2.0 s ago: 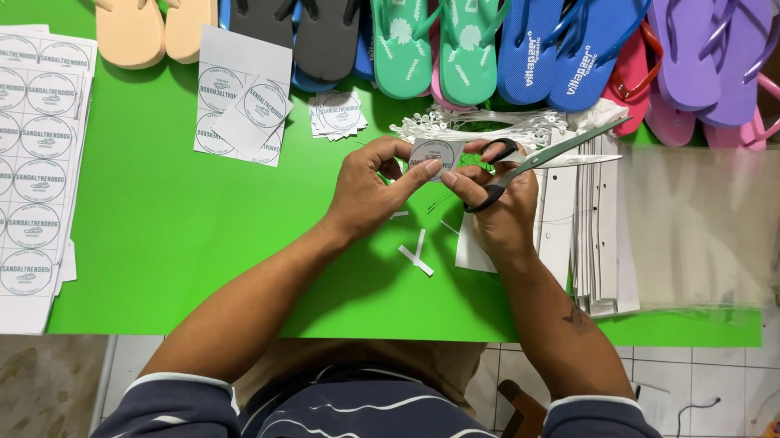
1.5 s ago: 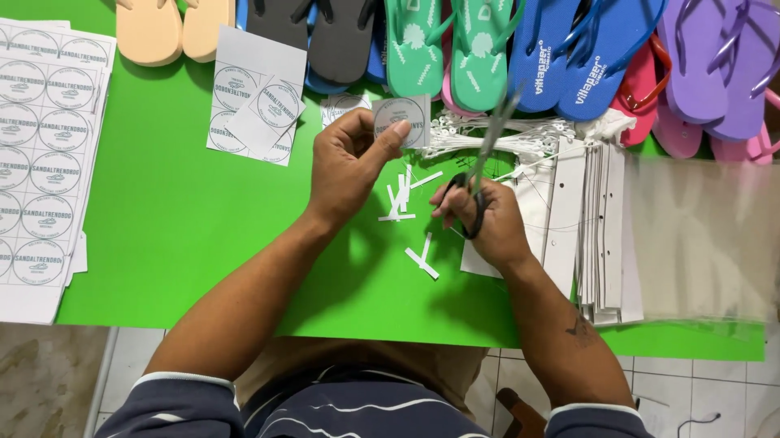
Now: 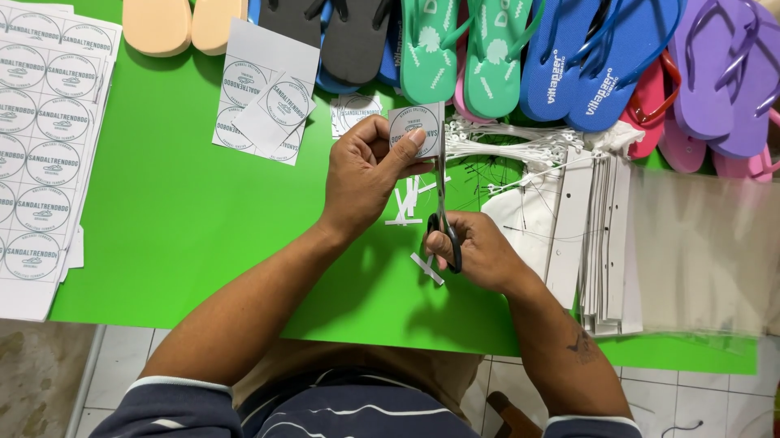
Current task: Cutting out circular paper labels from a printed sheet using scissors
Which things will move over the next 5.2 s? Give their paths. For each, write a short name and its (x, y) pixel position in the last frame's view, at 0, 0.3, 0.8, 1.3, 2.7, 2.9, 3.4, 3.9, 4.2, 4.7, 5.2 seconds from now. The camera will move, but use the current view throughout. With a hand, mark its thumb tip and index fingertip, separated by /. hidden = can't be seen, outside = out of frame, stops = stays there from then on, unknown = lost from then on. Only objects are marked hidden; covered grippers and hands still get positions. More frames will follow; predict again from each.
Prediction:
small square paper label with round logo: (414, 131) (415, 131) (417, 133) (417, 133) (414, 131) (414, 133) (403, 140) (409, 145) stops

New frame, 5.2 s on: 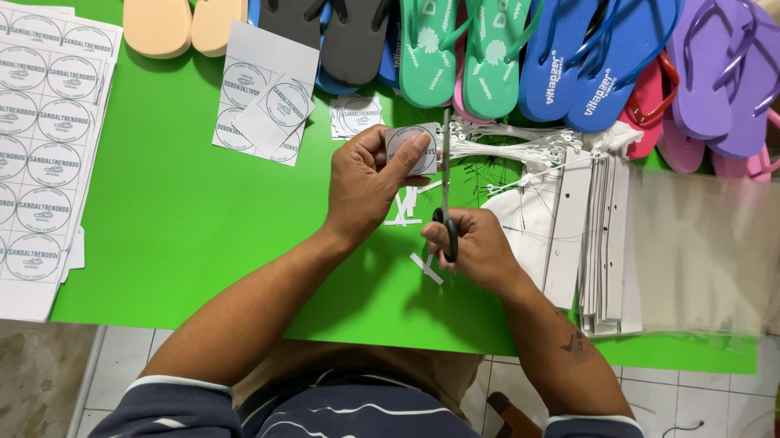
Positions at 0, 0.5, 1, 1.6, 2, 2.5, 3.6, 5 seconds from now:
black-handled scissors: (445, 195) (549, 187) (541, 183) (550, 187) (530, 185) (445, 205) (517, 172) (511, 168)
small square paper label with round logo: (411, 150) (428, 166) (441, 178) (449, 170) (437, 157) (410, 129) (454, 169) (361, 117)
left hand: (423, 136)/(416, 149) (451, 172)/(437, 168) (449, 182)/(442, 174) (457, 188)/(446, 183) (448, 163)/(438, 169) (414, 133)/(405, 143) (414, 131)/(414, 114) (354, 101)/(329, 99)
right hand: (423, 223)/(433, 249) (485, 177)/(503, 167) (464, 187)/(498, 173) (471, 184)/(504, 173) (473, 190)/(478, 179) (427, 231)/(422, 247) (470, 178)/(505, 169) (466, 187)/(499, 176)

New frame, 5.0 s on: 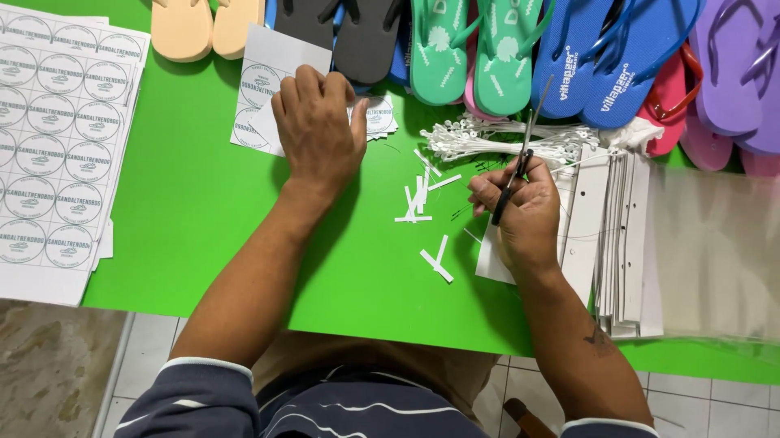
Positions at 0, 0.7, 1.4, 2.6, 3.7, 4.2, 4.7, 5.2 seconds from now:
black-handled scissors: (520, 164) (499, 177) (500, 160) (535, 174) (550, 176) (501, 172) (451, 203) (452, 200)
paper label with round logo and blank margin: (271, 127) (271, 127) (261, 128) (441, 178) (462, 160) (418, 101) (420, 112) (428, 124)
left hand: (365, 100)/(340, 98) (485, 250)/(485, 163) (376, 98)/(348, 77) (441, 152)/(445, 161) (446, 157)/(437, 160) (411, 110)/(403, 121) (416, 119)/(406, 131) (426, 128)/(416, 141)
right hand: (475, 184)/(509, 172) (451, 202)/(461, 202) (466, 190)/(466, 186) (458, 192)/(492, 168) (478, 181)/(513, 157) (485, 191)/(454, 195) (431, 237)/(435, 247) (432, 231)/(436, 248)

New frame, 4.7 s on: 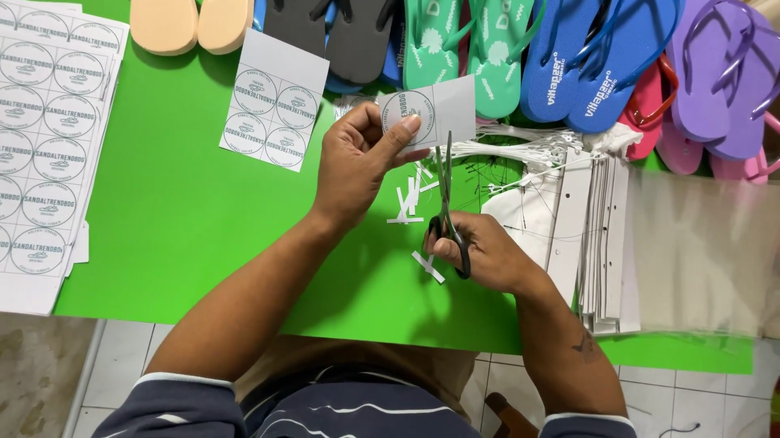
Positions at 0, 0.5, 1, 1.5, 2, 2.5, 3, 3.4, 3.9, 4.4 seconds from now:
paper label with round logo and blank margin: (424, 116) (433, 128) (434, 129) (435, 129) (434, 128) (433, 128) (431, 127) (421, 131) (415, 134) (419, 138)

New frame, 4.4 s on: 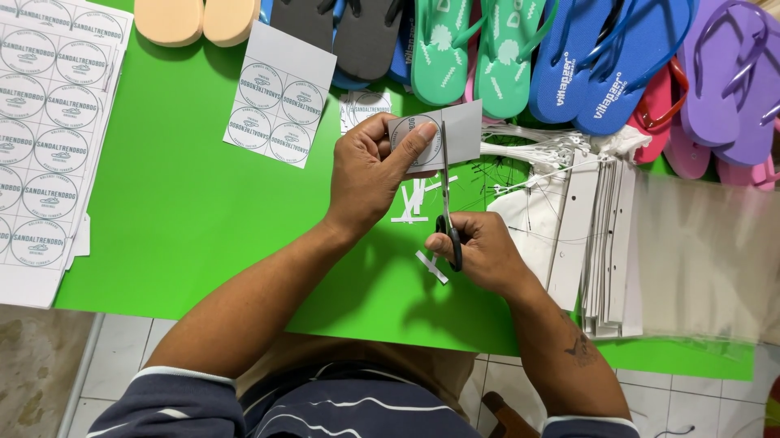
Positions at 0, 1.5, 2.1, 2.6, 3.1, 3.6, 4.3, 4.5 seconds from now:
black-handled scissors: (446, 201) (451, 199) (451, 199) (535, 186) (564, 181) (468, 187) (450, 198) (449, 199)
paper label with round logo and blank margin: (430, 137) (437, 145) (437, 147) (450, 163) (460, 177) (426, 128) stops
left hand: (432, 126)/(422, 138) (441, 134)/(431, 146) (445, 138)/(436, 146) (461, 152)/(457, 155) (469, 179)/(457, 184) (429, 128)/(423, 132) (427, 133)/(419, 146) (427, 134)/(418, 149)
right hand: (425, 236)/(439, 253) (426, 234)/(439, 252) (428, 232)/(441, 251) (456, 203)/(487, 182) (491, 176)/(518, 170) (448, 212)/(434, 226) (428, 231)/(427, 247) (429, 230)/(430, 248)

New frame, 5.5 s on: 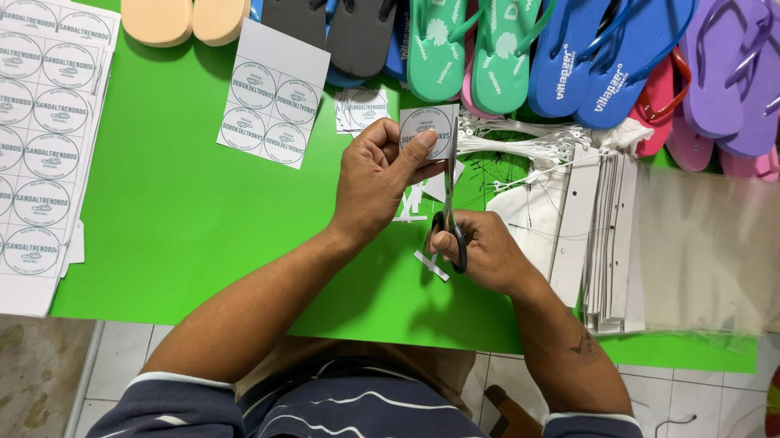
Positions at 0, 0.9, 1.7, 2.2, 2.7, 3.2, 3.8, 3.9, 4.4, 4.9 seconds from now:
black-handled scissors: (448, 198) (448, 199) (448, 199) (443, 202) (443, 203) (445, 201) (447, 200) (446, 199) (506, 175) (557, 182)
paper label with round logo and blank margin: (428, 131) (427, 131) (424, 130) (411, 139) (410, 140) (414, 144) (417, 147) (417, 147) (419, 145) (466, 171)
left hand: (426, 135)/(417, 150) (427, 133)/(418, 148) (425, 134)/(417, 147) (422, 122)/(419, 135) (420, 123)/(419, 136) (426, 128)/(421, 142) (430, 131)/(425, 145) (429, 131)/(424, 144) (432, 131)/(430, 137) (462, 165)/(471, 158)
right hand: (429, 231)/(432, 250) (428, 231)/(433, 252) (425, 229)/(435, 254) (421, 236)/(434, 255) (422, 237)/(435, 254) (420, 237)/(435, 253) (421, 236)/(436, 252) (422, 236)/(435, 250) (479, 200)/(457, 218) (477, 186)/(507, 177)

